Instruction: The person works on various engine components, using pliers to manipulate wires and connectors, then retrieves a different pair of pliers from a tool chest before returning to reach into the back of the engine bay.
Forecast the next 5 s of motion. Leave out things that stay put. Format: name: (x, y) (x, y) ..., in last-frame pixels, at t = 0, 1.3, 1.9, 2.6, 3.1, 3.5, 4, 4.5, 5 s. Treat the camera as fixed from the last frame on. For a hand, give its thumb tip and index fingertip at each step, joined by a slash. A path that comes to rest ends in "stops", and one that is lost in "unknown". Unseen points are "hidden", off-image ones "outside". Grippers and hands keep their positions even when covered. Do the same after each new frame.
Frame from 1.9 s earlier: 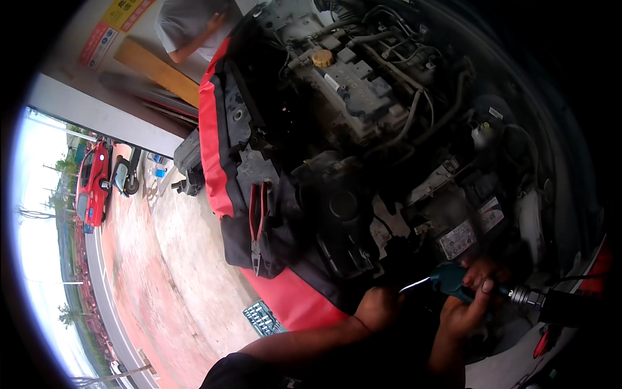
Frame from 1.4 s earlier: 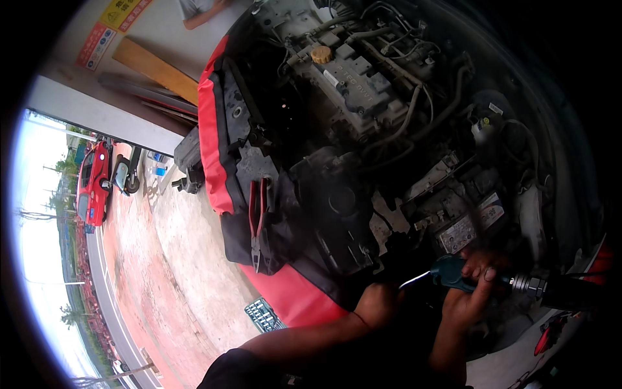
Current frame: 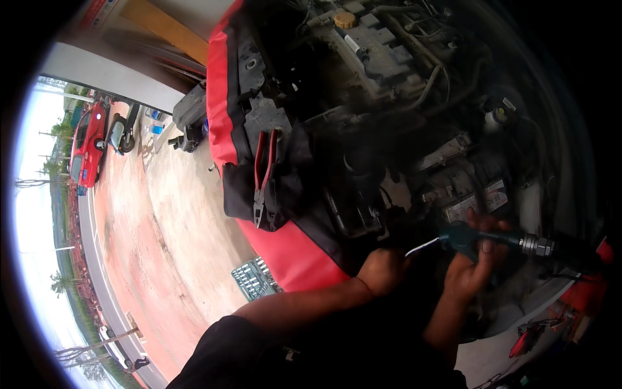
left hand: (411, 260)/(401, 266) (410, 262)/(402, 263) (392, 263)/(393, 241) (419, 239)/(419, 226) (417, 241)/(405, 236) (408, 243)/(394, 244) (405, 241)/(391, 239) (403, 246)/(390, 246) (405, 244)/(391, 244)
right hand: (497, 237)/(494, 230) (475, 233)/(502, 211) (483, 223)/(506, 205) (489, 210)/(493, 198) (493, 213)/(498, 206) (489, 209)/(492, 207) stops

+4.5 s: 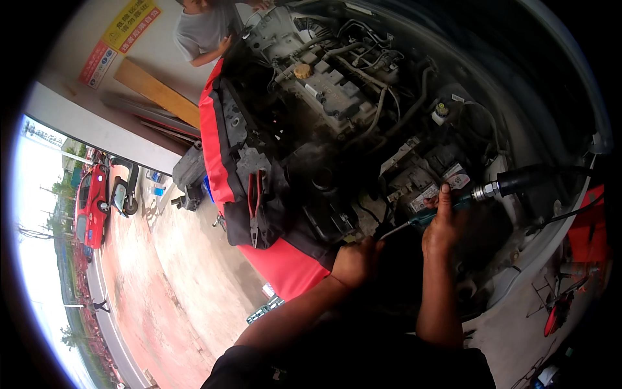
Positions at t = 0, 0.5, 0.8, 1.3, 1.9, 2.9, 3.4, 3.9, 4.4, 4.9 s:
teal air blow gun: (428, 217) (428, 217) (427, 211) (423, 212) hidden hidden hidden hidden hidden (385, 212)
yellow reservoir cap: (302, 70) (302, 70) (302, 70) (302, 70) (302, 70) (324, 178) (329, 177) (330, 179) (322, 176) (326, 174)
left hand: (381, 245)/(370, 248) (382, 242)/(371, 246) (381, 238)/(373, 242) (382, 226)/(375, 228) (411, 255)/(414, 250) (399, 250)/(398, 245) (408, 250)/(408, 248) (399, 247)/(403, 246) (401, 245)/(404, 245) (407, 256)/(408, 252)
right hand: (447, 186)/(446, 190) (445, 189)/(449, 189) (437, 193)/(448, 188) (433, 209)/(438, 208) (309, 80)/(315, 70) (334, 196)/(312, 176) (329, 166)/(346, 139) (329, 165)/(353, 139) (325, 189)/(328, 160) (331, 181)/(351, 164)

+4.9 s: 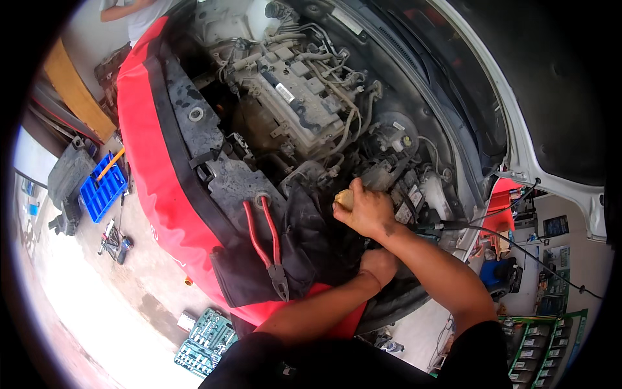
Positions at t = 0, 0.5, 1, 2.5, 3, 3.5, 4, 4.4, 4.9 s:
teal air blow gun: (428, 230) (428, 230) (437, 237) (473, 232) (473, 232) (473, 232) (422, 232) (446, 244) (452, 252)
left hand: (393, 259)/(389, 256) (393, 246)/(384, 247) (379, 246)/(365, 248) (375, 249)/(369, 248) (388, 251)/(381, 254) (383, 250)/(377, 250) (370, 236)/(364, 233) (372, 240)/(364, 238) (342, 240)/(336, 236)
right hand: (337, 205)/(356, 188) (430, 247)/(426, 252) (426, 217)/(432, 211) (422, 237)/(419, 222) (376, 113)/(379, 102) (402, 237)/(397, 233) (421, 220)/(417, 215) (424, 219)/(430, 211) (423, 226)/(429, 211)

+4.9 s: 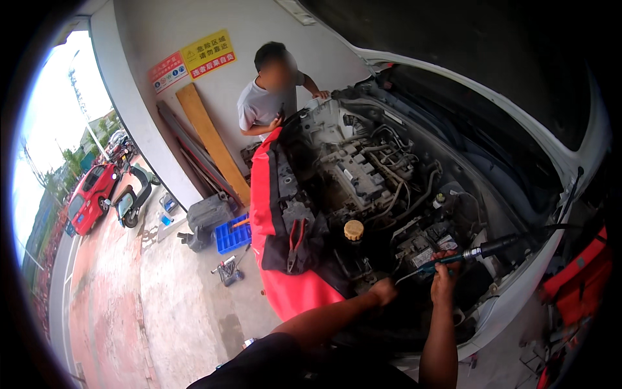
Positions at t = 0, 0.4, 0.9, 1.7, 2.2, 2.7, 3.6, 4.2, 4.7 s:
teal air blow gun: (433, 267) (436, 267) (435, 268) (436, 255) (434, 253) (431, 247) (435, 264) stops
left hand: (391, 294)/(389, 291) (393, 295)/(391, 294) (397, 295)/(396, 298) (394, 302)/(389, 300) (396, 314)/(394, 312) (397, 314)/(396, 311) (401, 309)/(402, 300) (397, 307)/(395, 307) (395, 309)/(393, 308)
right hand: (439, 265)/(449, 251) (445, 264)/(453, 255) (450, 258)/(454, 257) (447, 258)/(453, 260) (451, 277)/(455, 276) (452, 270)/(453, 268) (451, 290)/(455, 279) (449, 269)/(456, 261) (454, 275)/(451, 274)

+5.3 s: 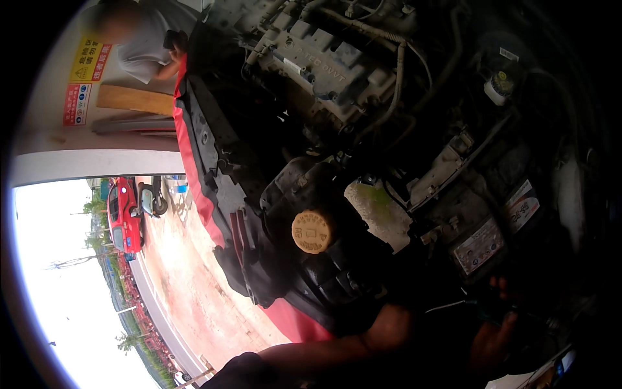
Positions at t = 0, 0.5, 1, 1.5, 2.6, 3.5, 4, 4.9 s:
teal air blow gun: (489, 303) (488, 302) (490, 296) (500, 291) (556, 280) (543, 260) (529, 290) (529, 290)
black rubber hose: hidden hidden hidden hidden (422, 263) (367, 321) (366, 304) (377, 304)
left hand: (420, 316)/(421, 309) (420, 317)/(421, 308) (415, 319)/(418, 313) (435, 319)/(432, 314) (431, 310)/(433, 279) (350, 325)/(347, 314) (316, 305)/(312, 299) (323, 306)/(321, 295)
right hand: (514, 316)/(506, 293) (507, 315)/(512, 287) (485, 326)/(505, 313) (512, 300)/(525, 296) (568, 285)/(575, 268) (547, 265)/(552, 252) (379, 299)/(398, 277) (379, 295)/(391, 281)

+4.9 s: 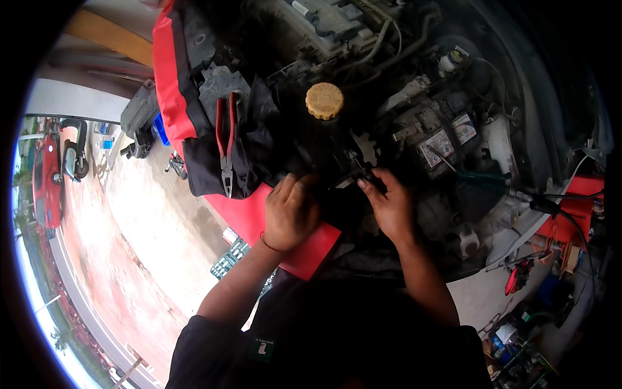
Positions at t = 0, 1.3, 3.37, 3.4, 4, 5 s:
red-handled pliers: (226, 149) (226, 149) (281, 214) (299, 234) (400, 220) (412, 202)
left hand: (308, 196)/(314, 175) (316, 204)/(322, 191) (260, 264)/(274, 234) (276, 276)/(287, 242) (387, 217)/(392, 220) (408, 186)/(418, 183)
right hand: (363, 181)/(369, 173) (356, 177)/(359, 182) (273, 282)/(291, 261) (266, 282)/(285, 259) (404, 260)/(405, 234) (431, 234)/(428, 211)

